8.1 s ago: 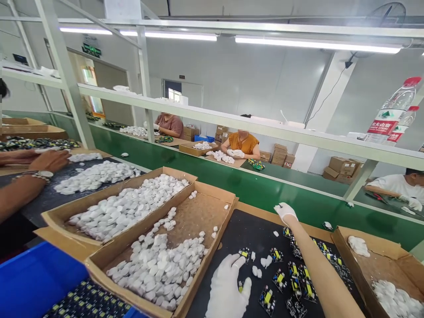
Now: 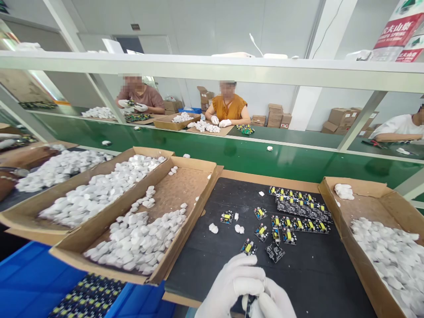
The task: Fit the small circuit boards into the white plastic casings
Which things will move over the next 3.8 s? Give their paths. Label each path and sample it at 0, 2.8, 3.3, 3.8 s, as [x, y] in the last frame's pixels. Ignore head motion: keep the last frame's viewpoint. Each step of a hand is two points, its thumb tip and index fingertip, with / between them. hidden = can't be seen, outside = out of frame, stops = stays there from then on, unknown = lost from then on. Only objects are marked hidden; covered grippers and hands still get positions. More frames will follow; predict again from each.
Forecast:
small black circuit board: [248, 305] [242, 291] [242, 300] [241, 303]
white plastic casing: hidden [245, 292] [246, 302] [243, 307]
left hand: [261, 305]/[260, 294] [258, 301]/[253, 274] [247, 303]/[258, 281] unknown

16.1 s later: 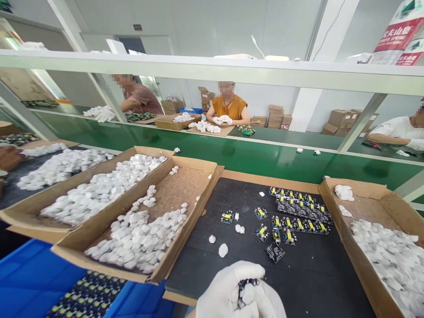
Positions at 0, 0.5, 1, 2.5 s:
small black circuit board: [246, 291] [243, 300] [239, 302] hidden
white plastic casing: [248, 293] [246, 302] [243, 305] [272, 165]
left hand: [256, 299]/[255, 272] [250, 307]/[252, 277] [250, 306]/[256, 291] [212, 236]/[219, 227]

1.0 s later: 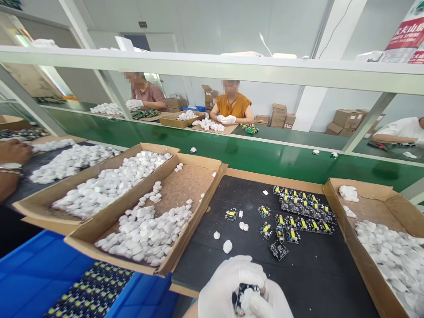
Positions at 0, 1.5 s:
white plastic casing: [248, 300] [276, 164]
left hand: [255, 301]/[262, 287] [217, 233]/[224, 224]
right hand: [248, 292]/[246, 306] [272, 169]/[274, 167]

